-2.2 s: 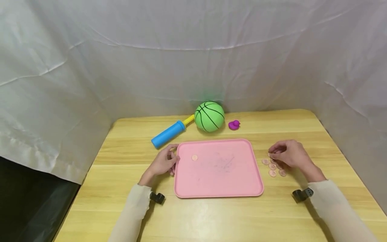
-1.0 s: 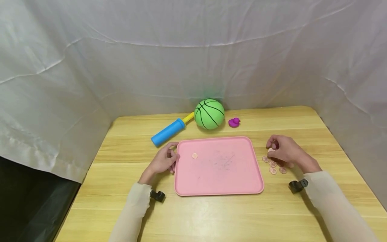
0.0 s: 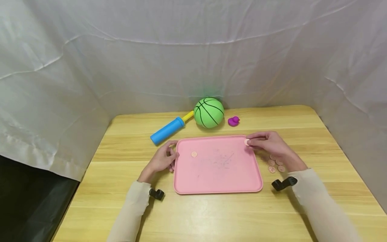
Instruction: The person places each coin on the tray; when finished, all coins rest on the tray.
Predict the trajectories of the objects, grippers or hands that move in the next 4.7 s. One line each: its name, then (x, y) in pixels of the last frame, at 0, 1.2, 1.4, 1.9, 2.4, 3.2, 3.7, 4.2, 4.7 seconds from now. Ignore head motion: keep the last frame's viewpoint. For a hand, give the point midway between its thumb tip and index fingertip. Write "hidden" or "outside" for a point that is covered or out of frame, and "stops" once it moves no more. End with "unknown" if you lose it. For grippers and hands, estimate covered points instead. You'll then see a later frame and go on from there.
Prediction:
copper coin: (247, 142) (206, 151) (202, 151) stops
right hand: (248, 140) (205, 150) (202, 150) (201, 151) (205, 148) (224, 142) (240, 143) (260, 143) (277, 144)

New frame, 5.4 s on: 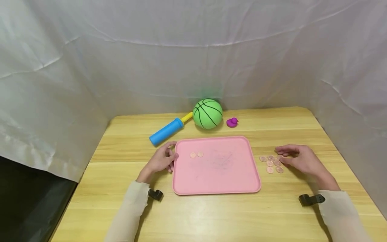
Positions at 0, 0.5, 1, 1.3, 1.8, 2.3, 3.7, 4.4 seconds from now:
copper coin: (281, 158) (281, 158) (280, 157) (281, 155) (278, 147) (261, 146) (224, 149) (212, 150)
right hand: (278, 154) (278, 154) (277, 156) (278, 157) (277, 145) (265, 145) (227, 148) (214, 149)

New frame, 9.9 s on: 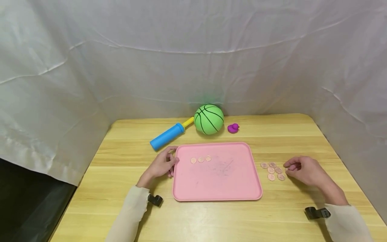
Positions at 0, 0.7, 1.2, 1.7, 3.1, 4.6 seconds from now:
copper coin: (287, 169) (287, 169) (283, 164) (272, 154) (239, 155) (216, 156)
right hand: (286, 169) (285, 171) (282, 164) (273, 154) (240, 155) (217, 153)

